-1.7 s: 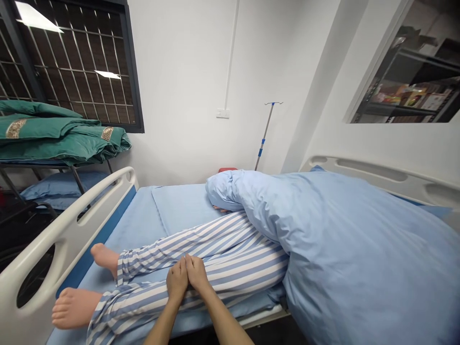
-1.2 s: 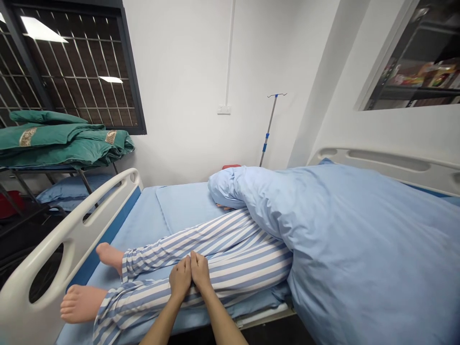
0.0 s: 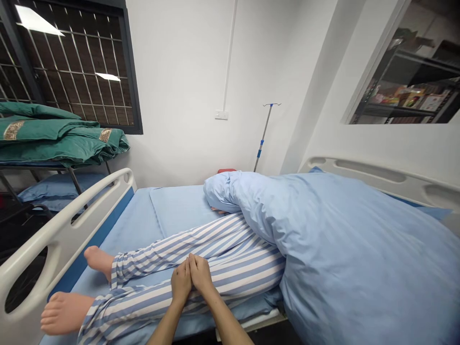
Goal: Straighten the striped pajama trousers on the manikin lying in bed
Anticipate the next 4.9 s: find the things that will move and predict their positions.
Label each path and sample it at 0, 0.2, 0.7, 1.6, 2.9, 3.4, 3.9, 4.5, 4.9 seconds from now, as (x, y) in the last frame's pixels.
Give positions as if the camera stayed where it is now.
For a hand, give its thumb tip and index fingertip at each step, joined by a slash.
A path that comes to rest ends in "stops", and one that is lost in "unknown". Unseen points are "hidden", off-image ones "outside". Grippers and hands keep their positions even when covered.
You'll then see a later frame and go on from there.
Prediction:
blue and white striped pajama trousers: (211, 265) (211, 265) (212, 266) (214, 267) (225, 262) (224, 262) (223, 259) (224, 262) (223, 263)
right hand: (191, 256)/(189, 269) (193, 257)/(189, 269) (196, 257)/(190, 267) (198, 254)/(194, 268) (213, 251)/(210, 263) (210, 249)/(207, 263) (213, 254)/(208, 264) (220, 249)/(217, 261) (219, 250)/(218, 262)

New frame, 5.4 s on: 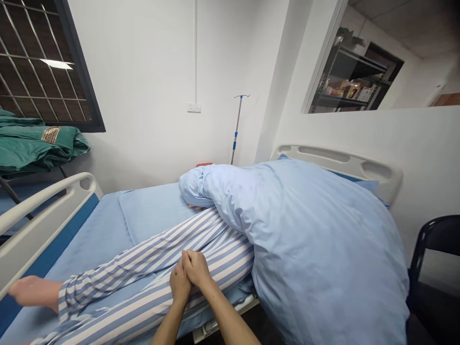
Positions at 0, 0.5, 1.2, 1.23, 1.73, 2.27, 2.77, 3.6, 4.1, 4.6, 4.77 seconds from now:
right hand: (186, 252)/(185, 265) (192, 253)/(189, 266) (197, 248)/(198, 261) (197, 248)/(197, 261) (200, 248)/(199, 260) (203, 248)/(201, 260) (207, 245)/(204, 257) (207, 243)/(207, 256) stops

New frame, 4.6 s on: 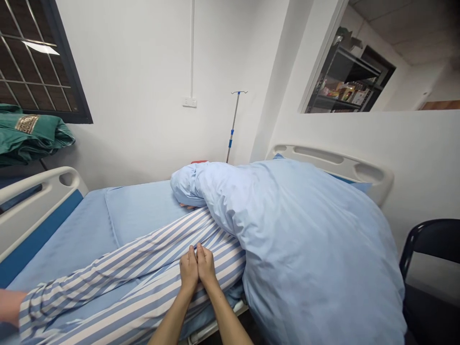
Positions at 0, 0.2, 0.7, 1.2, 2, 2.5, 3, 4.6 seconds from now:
left hand: (192, 247)/(199, 262) (191, 247)/(200, 261) (194, 249)/(199, 253) (198, 244)/(204, 254) (200, 247)/(208, 257) (205, 254)/(206, 253) (212, 242)/(215, 251) unknown
right hand: (198, 246)/(197, 259) (197, 245)/(195, 258) (198, 245)/(196, 259) (202, 244)/(200, 256) (204, 242)/(202, 255) (207, 242)/(206, 256) (215, 239)/(212, 251) (216, 237)/(217, 248)

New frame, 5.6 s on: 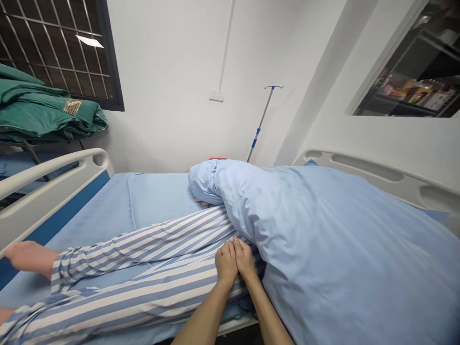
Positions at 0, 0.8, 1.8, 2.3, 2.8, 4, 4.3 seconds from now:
blue and white striped pajama trousers: (180, 268) (163, 278) (146, 280) (133, 284) (128, 288) (126, 289) (136, 283)
left hand: (231, 244)/(233, 247) (219, 246)/(225, 255) (64, 297)/(77, 291) (60, 298)/(76, 290) (67, 289)/(78, 288) (74, 289)/(86, 279) (77, 288)/(87, 277)
right hand: (237, 238)/(232, 248) (239, 238)/(237, 246) (224, 245)/(225, 252) (72, 289)/(76, 302) (62, 286)/(62, 301) (57, 278)/(54, 297) (67, 281)/(60, 298)

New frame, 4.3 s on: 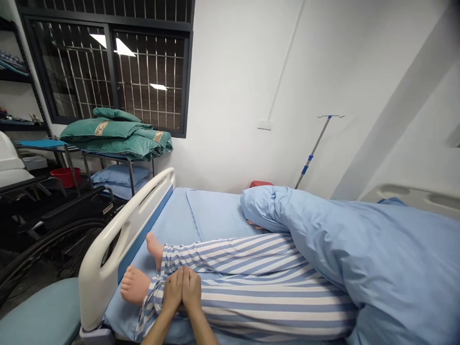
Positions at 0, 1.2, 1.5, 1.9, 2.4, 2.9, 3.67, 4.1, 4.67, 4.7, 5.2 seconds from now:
blue and white striped pajama trousers: (226, 287) (228, 290) (228, 288) (229, 287) (230, 288) (231, 285) (236, 285) (237, 282) (240, 283) stops
left hand: (180, 276)/(183, 269) (191, 275)/(193, 271) (188, 277)/(192, 269) (195, 265)/(198, 272) (200, 262)/(203, 272) (199, 277)/(203, 267) (211, 267)/(213, 276) (217, 258)/(218, 275) (215, 265)/(221, 278) stops
right hand: (186, 268)/(179, 279) (195, 260)/(192, 276) (195, 265)/(191, 278) (199, 264)/(192, 275) (205, 262)/(198, 275) (205, 261)/(202, 275) (214, 265)/(208, 276) (222, 263)/(215, 276) (220, 259)/(216, 273) (220, 258)/(216, 273) (223, 264)/(216, 278)

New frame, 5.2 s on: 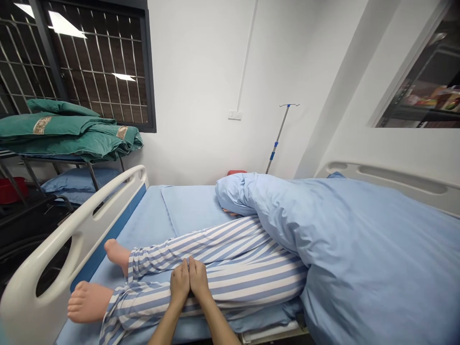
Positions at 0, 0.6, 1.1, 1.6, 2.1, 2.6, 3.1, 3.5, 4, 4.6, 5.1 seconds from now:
blue and white striped pajama trousers: (211, 270) (213, 269) (210, 271) (205, 275) (207, 269) (212, 270) (218, 267) (223, 266) (221, 267) (224, 267) (221, 269)
left hand: (186, 260)/(192, 269) (194, 247)/(196, 262) (192, 256)/(197, 266) (193, 261)/(196, 263) (197, 262)/(199, 263) (203, 252)/(206, 266) (205, 257)/(208, 271) (207, 259)/(211, 269) (206, 259)/(210, 270) (218, 249)/(220, 266) (213, 261)/(215, 262)
right hand: (190, 257)/(186, 272) (199, 254)/(190, 267) (198, 255)/(192, 267) (195, 254)/(192, 270) (202, 257)/(198, 270) (207, 255)/(202, 267) (211, 254)/(206, 267) (211, 254)/(205, 266) (212, 260)/(206, 270) (220, 253)/(212, 265) (219, 253)/(215, 267)

